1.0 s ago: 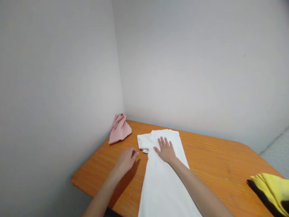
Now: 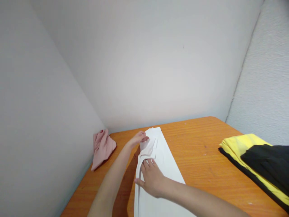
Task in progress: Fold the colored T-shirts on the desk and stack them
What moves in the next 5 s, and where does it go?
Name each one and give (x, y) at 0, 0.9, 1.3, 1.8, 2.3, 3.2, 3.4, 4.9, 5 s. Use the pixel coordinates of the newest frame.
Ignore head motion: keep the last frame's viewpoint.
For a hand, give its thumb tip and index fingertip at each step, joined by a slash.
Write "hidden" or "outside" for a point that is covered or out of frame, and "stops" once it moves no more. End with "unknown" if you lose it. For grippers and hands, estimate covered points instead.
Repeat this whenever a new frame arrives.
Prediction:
white T-shirt: (157, 175) (161, 198) (162, 199) (163, 203) outside (234, 199) outside (246, 178) (246, 178)
pink T-shirt: (103, 148) (103, 148) (103, 148) (103, 148) (103, 148) (103, 148) (103, 148) (138, 171) (145, 178)
left hand: (150, 138)/(149, 137) (141, 167)/(141, 157) (136, 176)/(142, 168) outside outside (197, 152)/(184, 138) (236, 136)/(213, 120) (113, 208)/(128, 195) (106, 216)/(123, 200)
right hand: (135, 180)/(141, 164) outside outside outside unknown

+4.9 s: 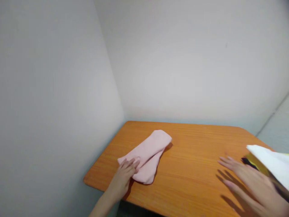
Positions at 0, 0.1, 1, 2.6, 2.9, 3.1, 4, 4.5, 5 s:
pink T-shirt: (148, 156) (153, 163) (162, 185) hidden (188, 190) (174, 160) (171, 163) (172, 171) (170, 169)
left hand: (129, 174)/(141, 169) (123, 178)/(137, 171) (146, 194)/(147, 194) unknown

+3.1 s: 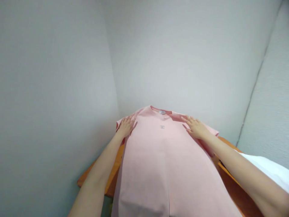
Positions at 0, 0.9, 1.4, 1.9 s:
pink T-shirt: (165, 163) (163, 168) (164, 175) (162, 175)
left hand: (133, 126)/(135, 120) (129, 142)/(127, 138) (137, 151)/(136, 145) (133, 161)/(130, 153)
right hand: (187, 129)/(183, 121) (190, 142)/(191, 140) (189, 147)/(191, 145) (189, 174)/(193, 163)

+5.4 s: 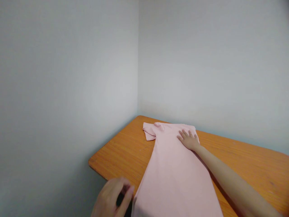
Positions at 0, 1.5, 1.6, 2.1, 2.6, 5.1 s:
pink T-shirt: (176, 169) (172, 164) (176, 167) (176, 174) (173, 179) (212, 211)
right hand: (178, 137)/(180, 132) (158, 141)/(166, 133) (158, 146)/(165, 138) (179, 144)/(180, 141) (176, 144)/(176, 137) (263, 177)/(243, 174)

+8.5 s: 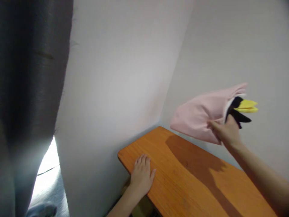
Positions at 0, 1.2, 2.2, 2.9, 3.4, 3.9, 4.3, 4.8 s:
white T-shirt: (227, 108) (152, 131) stops
pink T-shirt: (203, 116) (150, 135) stops
yellow T-shirt: (247, 107) (171, 128) stops
black T-shirt: (235, 103) (157, 123) stops
black T-shirt with white logo: (240, 118) (219, 147) outside hidden hidden hidden outside outside
left hand: (153, 169)/(150, 159) (153, 168)/(149, 161) outside outside unknown
right hand: (210, 121)/(218, 119) (242, 129)/(241, 129) outside unknown

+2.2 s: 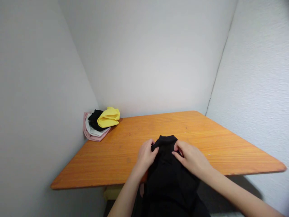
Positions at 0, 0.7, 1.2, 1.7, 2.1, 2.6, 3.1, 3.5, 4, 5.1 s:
black T-shirt with white logo: (168, 175) (180, 197) hidden (203, 196) (164, 158) (162, 154) stops
left hand: (158, 147)/(157, 147) (147, 156)/(149, 162) (71, 160)/(72, 141) (97, 112)/(90, 110) (137, 122)/(136, 121) (142, 127)/(138, 124) (142, 126)/(139, 123) (141, 126)/(139, 123) (151, 131)/(147, 127) (211, 158)/(202, 150)
right hand: (173, 153)/(176, 153) (204, 162)/(198, 162) outside unknown

